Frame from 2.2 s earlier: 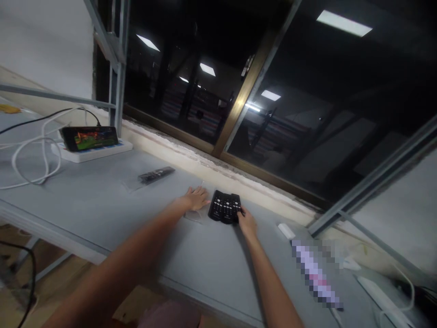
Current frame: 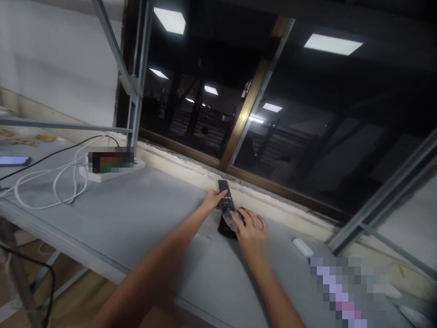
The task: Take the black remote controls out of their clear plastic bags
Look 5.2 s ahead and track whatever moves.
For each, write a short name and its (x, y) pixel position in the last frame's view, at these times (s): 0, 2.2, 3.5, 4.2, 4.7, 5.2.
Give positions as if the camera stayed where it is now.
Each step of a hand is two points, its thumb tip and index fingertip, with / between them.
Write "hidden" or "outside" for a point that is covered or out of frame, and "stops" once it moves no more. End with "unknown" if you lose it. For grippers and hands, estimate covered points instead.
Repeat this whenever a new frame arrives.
black remote control: (227, 204) (265, 220) (261, 221) (268, 221) stops
clear plastic bag: (229, 210) (209, 195) (203, 219) (202, 217) (201, 216) (208, 204)
left hand: (227, 190)/(223, 201) (217, 193)/(210, 189) (219, 197)/(218, 197) unknown
right hand: (237, 221)/(231, 213) (258, 217)/(263, 218) (258, 224)/(256, 218) (217, 225)/(211, 216) (208, 231)/(209, 232) (229, 218)/(228, 217)

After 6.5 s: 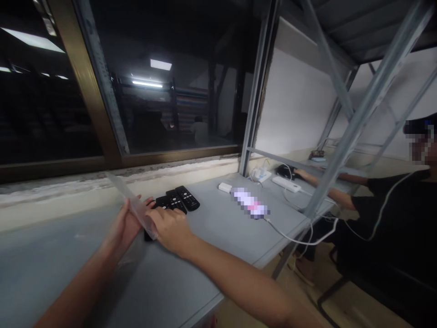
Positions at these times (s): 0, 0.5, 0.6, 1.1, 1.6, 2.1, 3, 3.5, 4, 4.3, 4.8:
black remote control: (187, 198) (187, 198) (187, 198) (184, 199) (177, 189) (143, 224) (133, 209) (141, 207) (147, 208) (107, 206) (1, 276)
clear plastic bag: (132, 205) (117, 209) (111, 211) (100, 218) (88, 220) (89, 223) (132, 207) (143, 209) (150, 211) (106, 210) outside
clear plastic bag: hidden hidden hidden (120, 253) (120, 253) (120, 253) (120, 253) (120, 253) (120, 253) (120, 253) (130, 239)
left hand: (132, 197)/(145, 195) (103, 205)/(131, 198) (94, 207)/(123, 199) (73, 215)/(91, 209) (58, 214)/(79, 209) (47, 215)/(73, 209) (123, 200)/(146, 197) (140, 199)/(154, 199) (149, 202)/(156, 204) (115, 212)/(119, 212) outside
right hand: (149, 222)/(146, 216) (144, 230)/(139, 223) (139, 235)/(136, 224) (189, 204)/(189, 198) (181, 194)/(178, 191) (161, 228)/(154, 216) (142, 241)/(137, 211) (148, 228)/(145, 209) (156, 214)/(149, 204) (148, 227)/(148, 201) (158, 228)/(150, 223)

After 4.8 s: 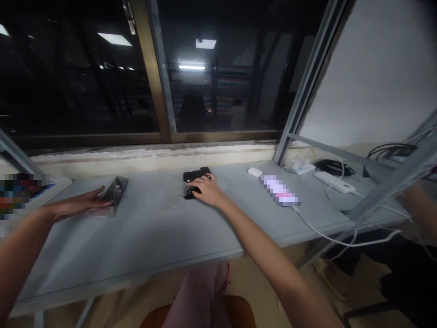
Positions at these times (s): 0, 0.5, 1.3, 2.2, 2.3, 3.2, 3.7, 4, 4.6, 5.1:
black remote control: (206, 172) (206, 172) (206, 172) (207, 176) (209, 176) (181, 181) (173, 181) (172, 183) (178, 174) (178, 180)
black remote control: (113, 194) (104, 197) stops
clear plastic bag: (111, 198) (100, 202) stops
clear plastic bag: (174, 193) (169, 190) (176, 175) (150, 173) (150, 174) (138, 176) (146, 173) (153, 173) (175, 172) (177, 180)
left hand: (103, 192)/(108, 189) (151, 177)/(155, 188) unknown
right hand: (193, 191)/(187, 186) (191, 184)/(191, 186) (191, 188)/(187, 183) (212, 185)/(212, 178) (213, 185)/(213, 177) (198, 187)/(191, 179) (184, 190)/(181, 180) (182, 194)/(178, 179) (185, 191)/(185, 173) (182, 207)/(176, 178)

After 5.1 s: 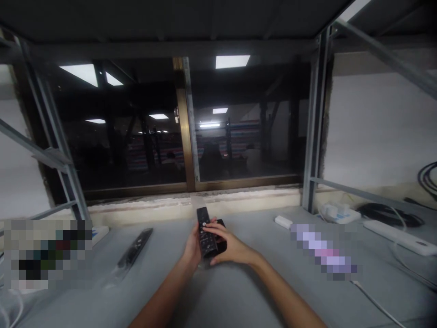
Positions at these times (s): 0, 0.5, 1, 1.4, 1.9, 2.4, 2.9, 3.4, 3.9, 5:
black remote control: (206, 232) (214, 229) (217, 227) (217, 223) (186, 221) (149, 246) (144, 250) stops
black remote control: (224, 233) (224, 233) (224, 233) (224, 233) (224, 233) (224, 233) (225, 236) (225, 237) (226, 239) (211, 238)
clear plastic bag: (205, 231) (214, 232) (218, 229) (218, 227) (184, 226) (145, 252) (140, 255) stops
clear plastic bag: hidden hidden hidden hidden (194, 253) (195, 257) (198, 220) (205, 222) (175, 222) hidden
left hand: (203, 221)/(215, 220) (213, 226)/(218, 223) (216, 230)/(223, 230) (216, 224)/(219, 227) (178, 223)/(181, 223) (148, 239)/(149, 242) (198, 220)/(201, 231) (205, 215)/(213, 216) (179, 219)/(184, 219) unknown
right hand: (211, 265)/(204, 229) (220, 237)/(210, 221) (219, 234)/(213, 228) (222, 232)/(216, 234) (211, 254)/(196, 249) (198, 266)/(196, 263) (211, 225)/(208, 225) (215, 228)/(210, 225) (224, 242)/(222, 232) (226, 237)/(221, 231)

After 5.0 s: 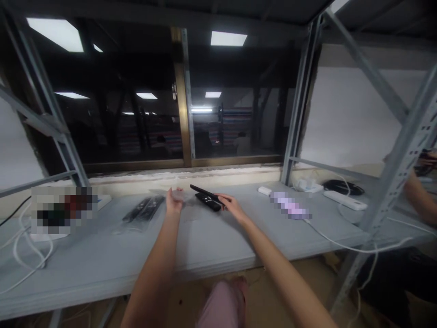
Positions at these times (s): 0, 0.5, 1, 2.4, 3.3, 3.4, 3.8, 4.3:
black remote control: (208, 194) (203, 201) (200, 199) (184, 201) (168, 206) (168, 207) (157, 208) (157, 208)
clear plastic bag: hidden (170, 191) hidden (182, 201) (164, 210) (164, 210) (154, 213) (154, 213)
clear plastic bag: (192, 214) (192, 214) hidden hidden (190, 214) (190, 213) (190, 209) (195, 178)
right hand: (218, 197)/(214, 195) (215, 203)/(210, 200) (204, 208)/(201, 195) (191, 195)/(188, 197) (194, 222)/(186, 216) unknown

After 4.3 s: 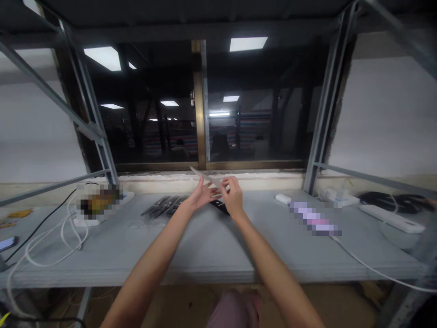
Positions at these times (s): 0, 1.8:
black remote control: (220, 206) (209, 201)
right hand: (223, 185)/(221, 187) (217, 206)/(211, 200)

